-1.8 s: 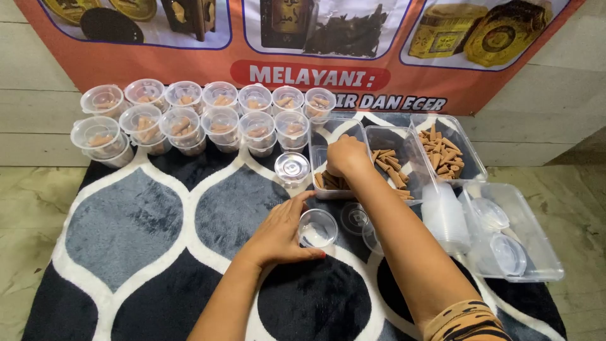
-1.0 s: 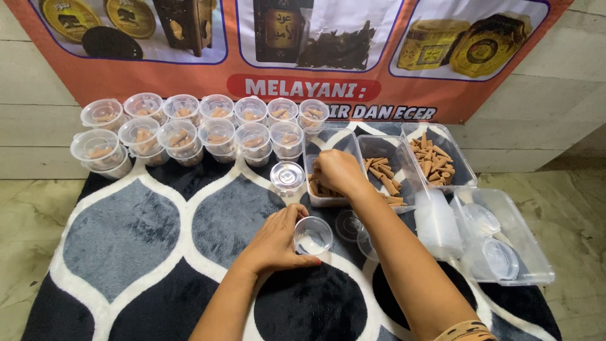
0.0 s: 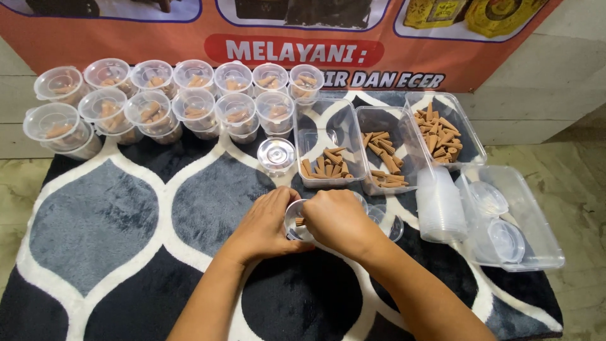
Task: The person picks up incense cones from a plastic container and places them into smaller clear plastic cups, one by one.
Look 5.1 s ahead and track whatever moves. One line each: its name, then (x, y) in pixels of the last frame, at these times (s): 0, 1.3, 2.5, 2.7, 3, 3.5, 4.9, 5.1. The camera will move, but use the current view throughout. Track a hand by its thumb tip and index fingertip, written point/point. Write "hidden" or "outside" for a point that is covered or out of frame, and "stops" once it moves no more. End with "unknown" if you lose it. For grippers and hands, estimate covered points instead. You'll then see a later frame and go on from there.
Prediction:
clear plastic cup: (299, 222) (312, 225) (311, 224) (311, 225) (322, 224) (323, 224) (311, 224) (310, 224)
brown incense cone: (300, 222) (320, 233) stops
left hand: (309, 250)/(298, 206) (321, 252)/(303, 208) (322, 249)/(316, 208) (311, 243)/(318, 207) (332, 249)/(314, 208) stops
right hand: (314, 216)/(319, 221) (383, 174)/(379, 171) (318, 221)/(322, 228) (313, 223)/(319, 228) (385, 176)/(383, 177) (375, 182)/(375, 180) (317, 220)/(323, 227) (317, 219)/(326, 225)

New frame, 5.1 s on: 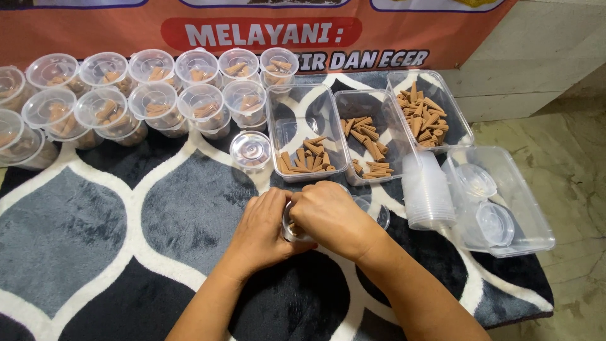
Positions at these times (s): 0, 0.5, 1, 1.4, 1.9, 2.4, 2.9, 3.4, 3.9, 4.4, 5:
clear plastic cup: (292, 222) (304, 219) (305, 219) (304, 218) (296, 220) (290, 222) (304, 219) (304, 220) (303, 220) (296, 221) (303, 219)
brown incense cone: (292, 225) (299, 215) stops
brown incense cone: hidden hidden hidden (372, 146) (297, 224) (293, 227) (304, 222) stops
brown incense cone: hidden hidden hidden hidden hidden hidden hidden hidden (321, 188) (295, 217) (302, 221)
right hand: (299, 215)/(308, 222) (372, 141)/(376, 143) (381, 143)/(377, 151) (376, 151)/(380, 157) (312, 215)/(310, 227) (306, 218)/(306, 228) (368, 136)/(366, 142) (358, 138)/(362, 137) (341, 188)/(340, 196) (312, 209)/(312, 222) (359, 236)/(369, 212)

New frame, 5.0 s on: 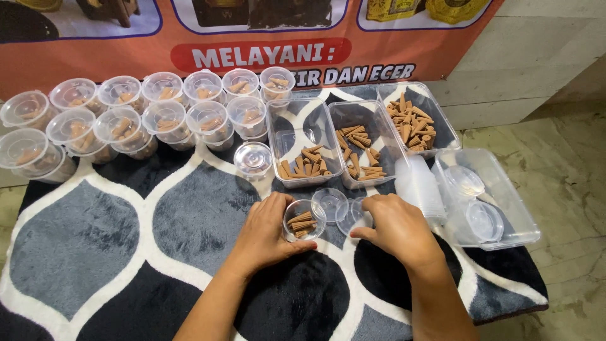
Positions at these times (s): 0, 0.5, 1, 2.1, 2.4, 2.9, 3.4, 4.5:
clear round plastic lid: (329, 205) (323, 205) (302, 233) (281, 233) stops
left hand: (316, 248)/(294, 208) (312, 251)/(294, 208) (312, 257)/(296, 212) (297, 242)/(293, 216) (305, 248)/(293, 215) (312, 255)/(294, 214) (310, 259)/(294, 211) (312, 249)/(285, 213)
right hand: (356, 236)/(365, 213) (333, 216)/(332, 214) (326, 212)/(320, 211) (282, 241)/(307, 220) (294, 250)/(298, 228) (306, 252)/(296, 226) (299, 247)/(312, 211) (283, 257)/(275, 203)

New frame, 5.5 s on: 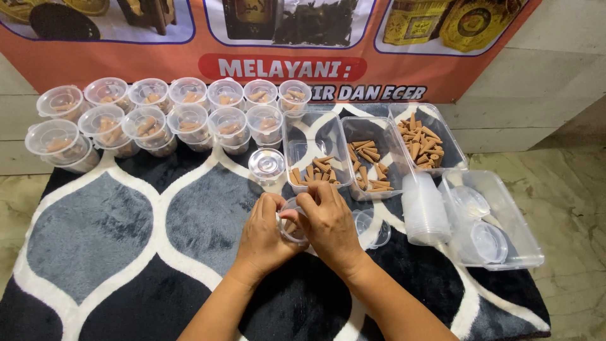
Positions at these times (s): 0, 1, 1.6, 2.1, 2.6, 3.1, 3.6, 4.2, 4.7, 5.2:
clear plastic cup: (294, 224) (294, 224) (295, 216) (297, 221) (305, 237) (301, 227) (297, 230) (283, 227) (274, 219) (274, 219)
clear round plastic lid: (294, 220) (294, 221) (295, 212) (298, 217) (306, 234) (302, 224) (297, 227) (283, 221) (274, 216) (274, 216)
left hand: (306, 235)/(283, 214) (307, 240)/(285, 212) (302, 231)/(277, 204) (304, 244)/(284, 211) (300, 257)/(302, 223) (294, 250)/(298, 208) (286, 249)/(295, 211) (275, 199)/(288, 203) (260, 192)/(276, 194) (259, 190)/(279, 198)
right hand: (283, 212)/(302, 205) (293, 247)/(289, 230) (280, 240)/(289, 219) (300, 245)/(291, 199) (320, 253)/(293, 236) (299, 248)/(291, 227) (307, 245)/(292, 236) (293, 238)/(275, 214) (283, 216)/(280, 197) (285, 210)/(279, 195)

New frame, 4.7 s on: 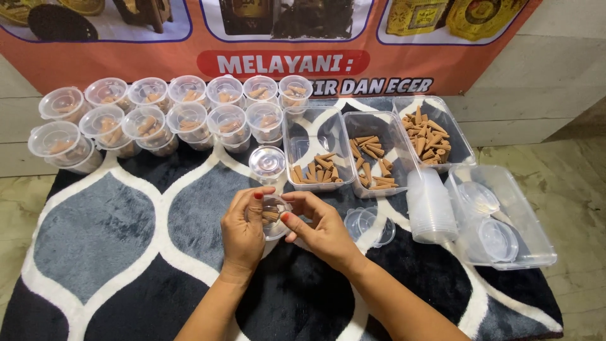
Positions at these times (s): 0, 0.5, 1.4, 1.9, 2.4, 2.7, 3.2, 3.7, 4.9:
clear plastic cup: (272, 219) (273, 218) (273, 203) (272, 208) (277, 213) (279, 213) (278, 233) (277, 230) (290, 200)
clear round plastic lid: (272, 216) (273, 216) (273, 201) (272, 206) (276, 209) (278, 209) (274, 223) (272, 217) (288, 185)
left hand: (258, 192)/(275, 193) (256, 189)/(278, 197) (237, 196)/(264, 183) (236, 202)/(259, 187) (249, 199)/(265, 186) (254, 191)/(274, 195) (267, 203)/(283, 217) (257, 191)/(296, 220) (292, 219)/(270, 188)
right hand: (281, 215)/(279, 196) (283, 209)/(278, 195) (287, 200)/(285, 189) (285, 208)/(286, 194) (298, 204)/(286, 195) (299, 204)/(293, 201) (290, 245)/(269, 226) (279, 243)/(274, 215) (299, 216)/(307, 182)

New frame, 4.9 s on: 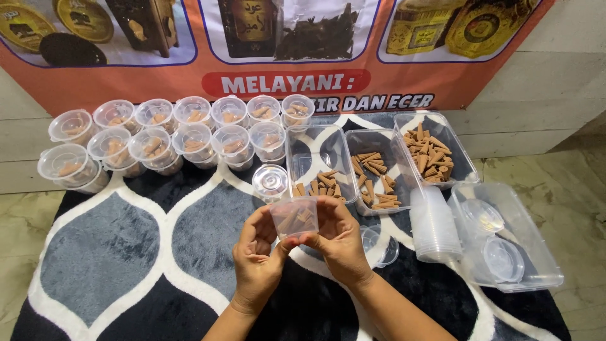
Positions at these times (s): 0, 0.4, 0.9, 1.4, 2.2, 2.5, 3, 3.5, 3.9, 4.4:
clear plastic cup: (294, 219) (293, 220) (293, 220) (291, 211) (268, 177) stops
clear round plastic lid: (293, 204) (292, 206) (292, 209) (290, 203) (267, 172) stops
clear plastic cup: hidden hidden hidden hidden hidden hidden hidden (453, 252) (448, 270) (258, 218)
left hand: (297, 240)/(275, 207) (296, 240)/(274, 206) (292, 236)/(283, 217) (294, 238)/(279, 216) (256, 209)/(262, 186) (255, 210)/(255, 182) (319, 243)/(316, 225) (422, 246)/(431, 262) (431, 250)/(422, 272) (243, 225)/(239, 242)
right hand: (304, 236)/(312, 202) (300, 237)/(310, 202) (299, 226)/(308, 208) (302, 221)/(305, 212) (329, 209)/(321, 198) (321, 213)/(318, 205) (260, 264)/(267, 257) (272, 261)/(276, 261) (277, 257)/(283, 264) (290, 269)/(298, 275)

